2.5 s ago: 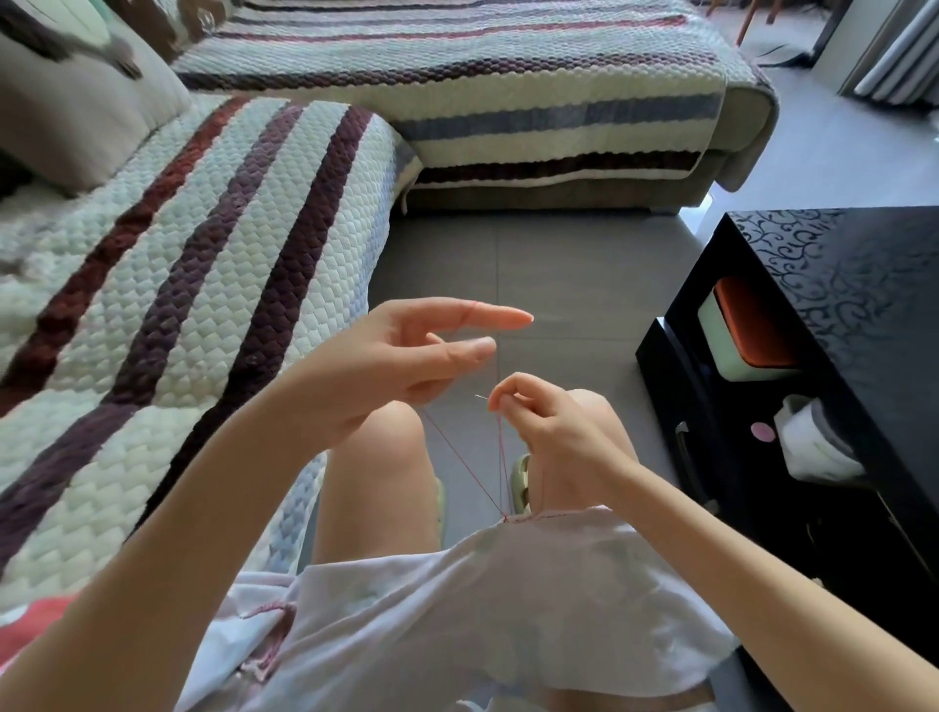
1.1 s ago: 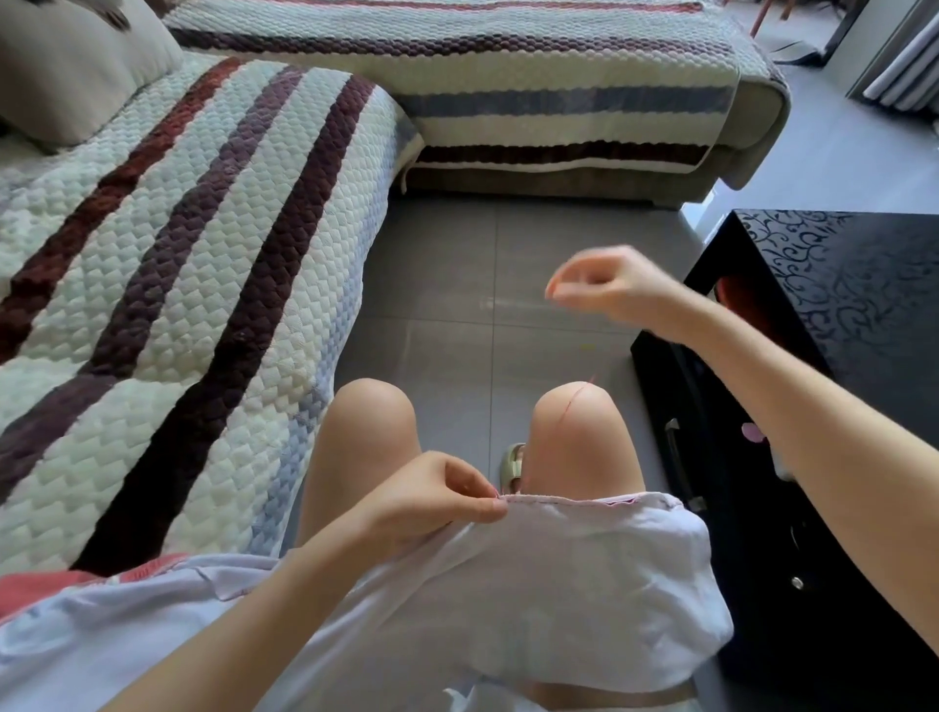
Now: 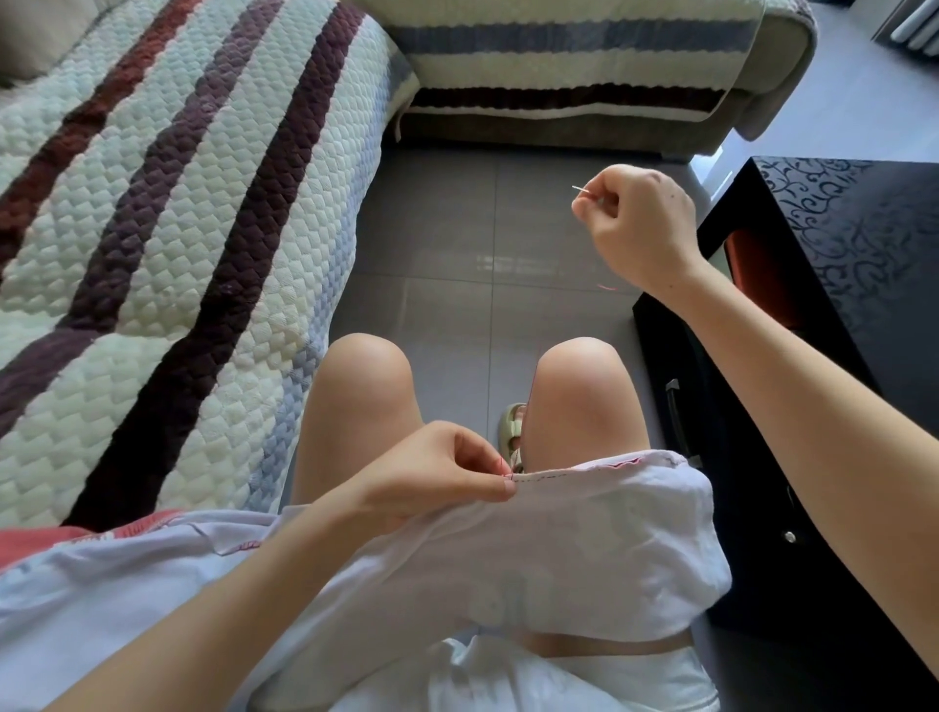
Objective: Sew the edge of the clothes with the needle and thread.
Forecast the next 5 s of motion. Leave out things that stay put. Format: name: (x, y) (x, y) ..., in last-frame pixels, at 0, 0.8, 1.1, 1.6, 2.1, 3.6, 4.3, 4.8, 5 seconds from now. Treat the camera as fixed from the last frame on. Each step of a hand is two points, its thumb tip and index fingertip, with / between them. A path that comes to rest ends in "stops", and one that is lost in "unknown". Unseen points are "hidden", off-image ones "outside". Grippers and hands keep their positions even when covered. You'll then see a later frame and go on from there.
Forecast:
white garment with pink trim: (477, 565) (475, 556) (473, 556) (469, 561) (472, 559) (462, 581) (484, 572) (475, 573) (474, 564)
sewing needle with red thread: (582, 189) (542, 239) (528, 429) (523, 465) (521, 470) (494, 475) (592, 315) (530, 321) (584, 313)
left hand: (517, 489)/(515, 496) (513, 486)/(507, 491) (513, 480)/(512, 485) (516, 479)/(516, 486) (520, 484)/(524, 489) (530, 482)/(522, 492) (526, 312)/(515, 317) (494, 262)/(511, 284) (502, 347)/(495, 349)
right hand: (581, 190)/(580, 195) (524, 247)/(540, 237) (534, 435)/(528, 448) (533, 454)/(521, 466) (529, 465)/(525, 479) (507, 463)/(488, 467) (603, 328)/(594, 336) (530, 345)/(526, 339) (580, 304)/(584, 315)

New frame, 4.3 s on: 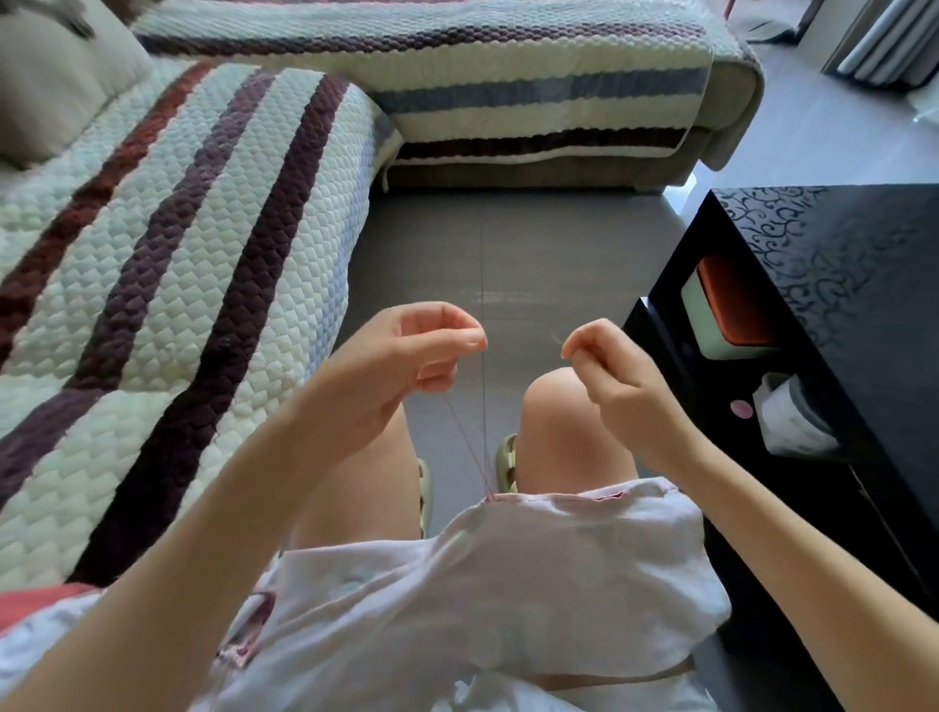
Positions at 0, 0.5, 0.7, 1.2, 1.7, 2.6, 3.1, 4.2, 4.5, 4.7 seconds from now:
white garment with pink trim: (469, 595) (462, 596) (466, 591) (467, 597) (343, 608) (335, 582) (348, 569) (359, 568) stops
sewing needle with red thread: (562, 344) (501, 354) (551, 344) (649, 194) (466, 466) (434, 472) (451, 474) (513, 263) (490, 284) (411, 433)
left hand: (496, 347)/(486, 352) (466, 302)/(482, 321) (481, 379)/(476, 381) (499, 530)/(485, 527) (448, 524)/(436, 524) (395, 489)/(391, 486) (382, 476)/(383, 484) (415, 459)/(417, 463) (422, 467)/(415, 469) (414, 464)/(415, 466)
right hand: (574, 355)/(566, 363) (502, 376)/(498, 371) (547, 335)/(551, 345) (663, 200)/(658, 194) (454, 479)/(433, 471) (433, 473)/(430, 471) (465, 472)/(445, 470) (509, 259)/(512, 267) (480, 278)/(477, 260) (397, 439)/(393, 435)

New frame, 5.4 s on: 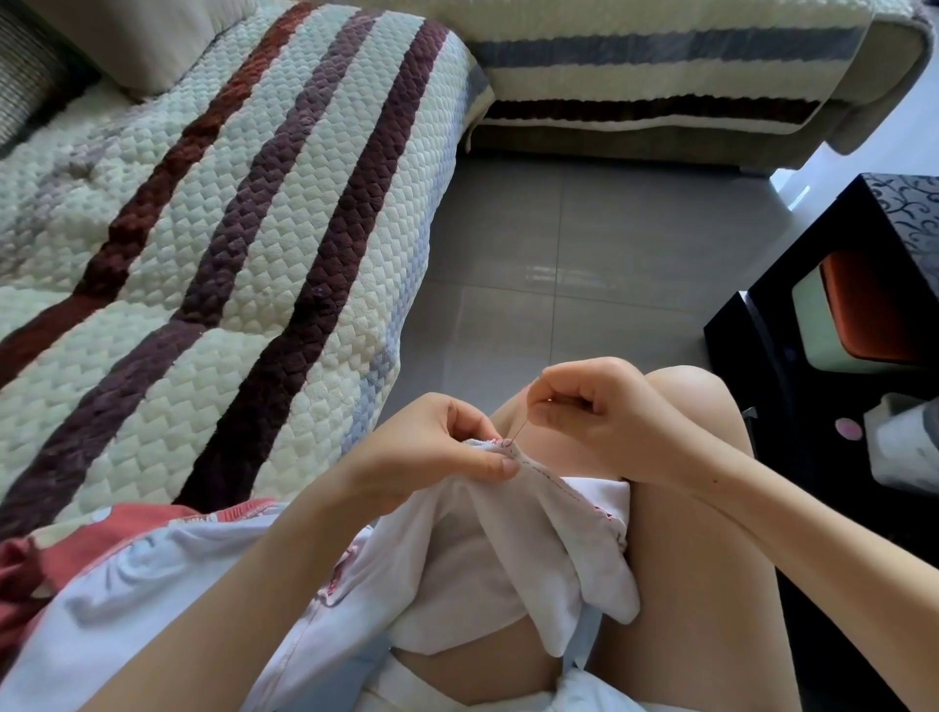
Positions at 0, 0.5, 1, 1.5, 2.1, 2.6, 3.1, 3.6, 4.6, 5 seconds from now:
white garment with pink trim: (448, 551) (449, 545) (458, 534) (546, 629) (513, 549) (504, 533) (499, 528) (495, 531) (497, 546) (498, 554)
sewing needle with red thread: (531, 407) (556, 484) (554, 496) (767, 589) (614, 398) (535, 444) (533, 443) (530, 444) (543, 450) (532, 444)
left hand: (521, 472)/(512, 473) (516, 459)/(514, 456) (496, 437)/(505, 442) (522, 574)/(503, 527) (536, 463)/(539, 466) (530, 441)/(534, 451) (523, 432)/(529, 451) (529, 439)/(534, 455) (538, 442)/(552, 463) (548, 440)/(554, 460)
right hand: (531, 409)/(531, 424) (544, 498)/(568, 502) (552, 510)/(560, 509) (805, 666)/(814, 655) (618, 395)/(610, 416) (554, 436)/(535, 448) (547, 438)/(526, 446) (542, 439)/(527, 444) (545, 453)/(538, 459) (538, 437)/(533, 439)

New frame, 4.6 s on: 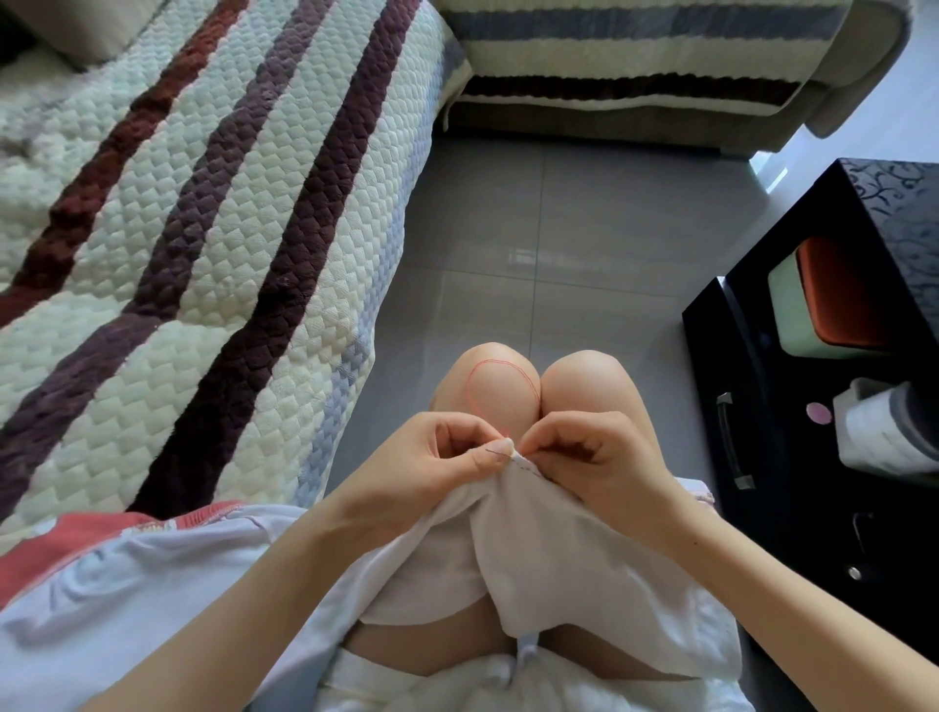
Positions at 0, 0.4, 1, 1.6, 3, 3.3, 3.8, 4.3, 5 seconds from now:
white garment with pink trim: (469, 551) (471, 559) (472, 561) (496, 591) (474, 550) (482, 545) (480, 538) stops
sewing needle with red thread: (516, 451) (505, 446) (522, 444) (601, 292) (634, 202) (712, 55) (542, 418) (528, 408) (564, 321)
left hand: (511, 443)/(524, 466) (521, 441)/(528, 460) (507, 432)/(519, 447) (539, 186)/(560, 208) (529, 378)/(495, 403) (518, 447)/(508, 454) (513, 437)/(512, 441) (511, 441)/(515, 446) (516, 459)/(514, 454)
right hand: (519, 453)/(511, 460) (511, 439)/(506, 440) (560, 405)/(554, 412) (615, 299)/(599, 301) (633, 165)/(628, 166) (724, 67)/(725, 49) (556, 417)/(536, 411) (518, 402)/(519, 397) (566, 309)/(557, 315)

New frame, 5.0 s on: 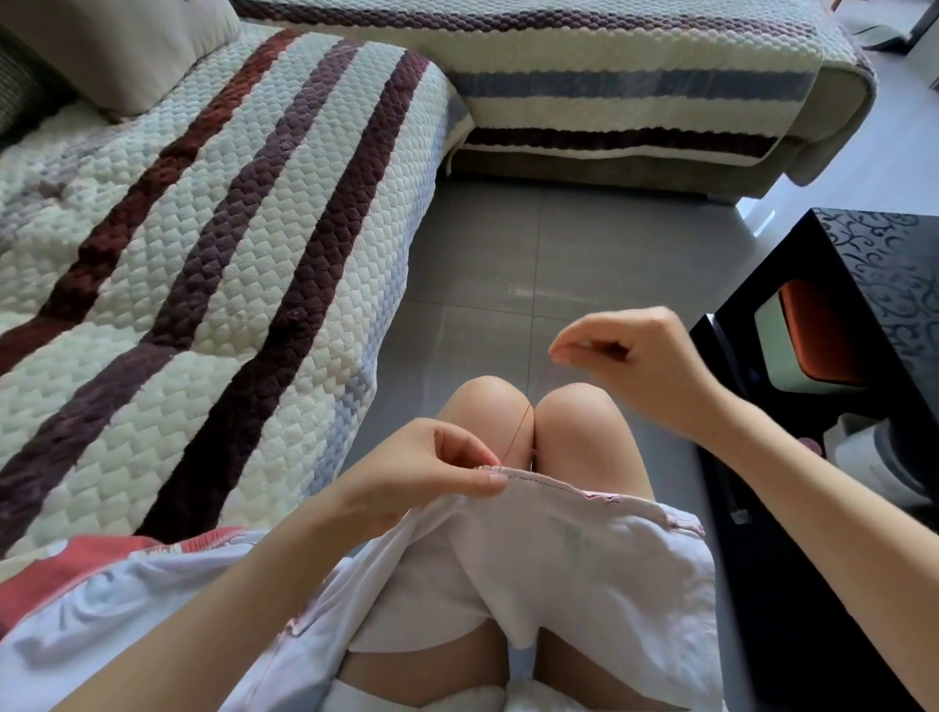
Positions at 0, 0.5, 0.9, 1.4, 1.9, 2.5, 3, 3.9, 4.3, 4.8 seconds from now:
sewing needle with red thread: (555, 357) (586, 251) (598, 212) (518, 398) (504, 478) (498, 476) (497, 483) (503, 482) stops
left hand: (510, 486)/(508, 480) (510, 497)/(505, 495) (509, 501)/(507, 502) (496, 501)/(496, 494) (496, 493)/(496, 494) (494, 491)/(499, 495) (490, 492)/(499, 490) (502, 490)/(504, 497) (501, 496)/(504, 497) (504, 489)/(512, 502)
right hand: (555, 346)/(548, 351) (580, 243)/(582, 252) (593, 207)/(594, 216) (528, 396)/(521, 397) (519, 471)/(505, 484) (516, 463)/(505, 474) (514, 474)/(493, 486) (522, 475)/(504, 484) (514, 476)/(499, 484) (520, 479)/(506, 488)

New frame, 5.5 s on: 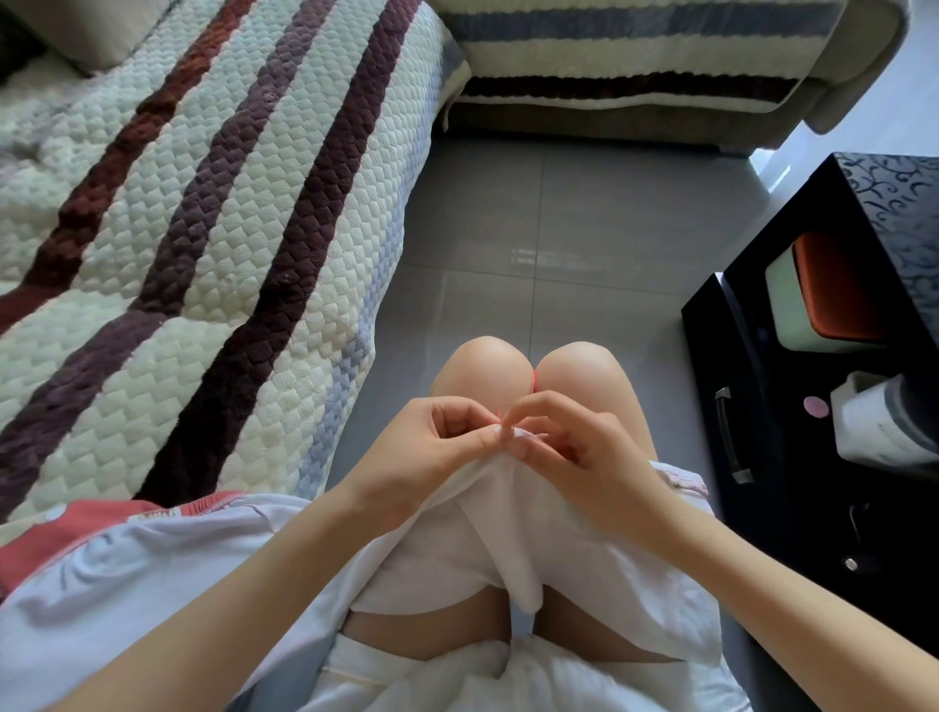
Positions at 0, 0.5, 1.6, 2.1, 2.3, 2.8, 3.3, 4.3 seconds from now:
sewing needle with red thread: (509, 430) (508, 414) (663, 279) (517, 319) (559, 307) (646, 205) (615, 171) (539, 241)
left hand: (515, 429)/(514, 441) (504, 425)/(519, 433) (504, 390)/(492, 388) (556, 256)/(577, 269) (552, 257)/(555, 261) (518, 437)/(483, 445) (515, 432)/(512, 448) (517, 452)/(506, 457)
right hand: (505, 433)/(502, 432) (517, 416)/(510, 419) (676, 275)/(663, 294) (534, 324)/(519, 334) (541, 346)/(525, 314) (620, 199)/(625, 202) (614, 169)/(606, 170) (534, 232)/(538, 243)

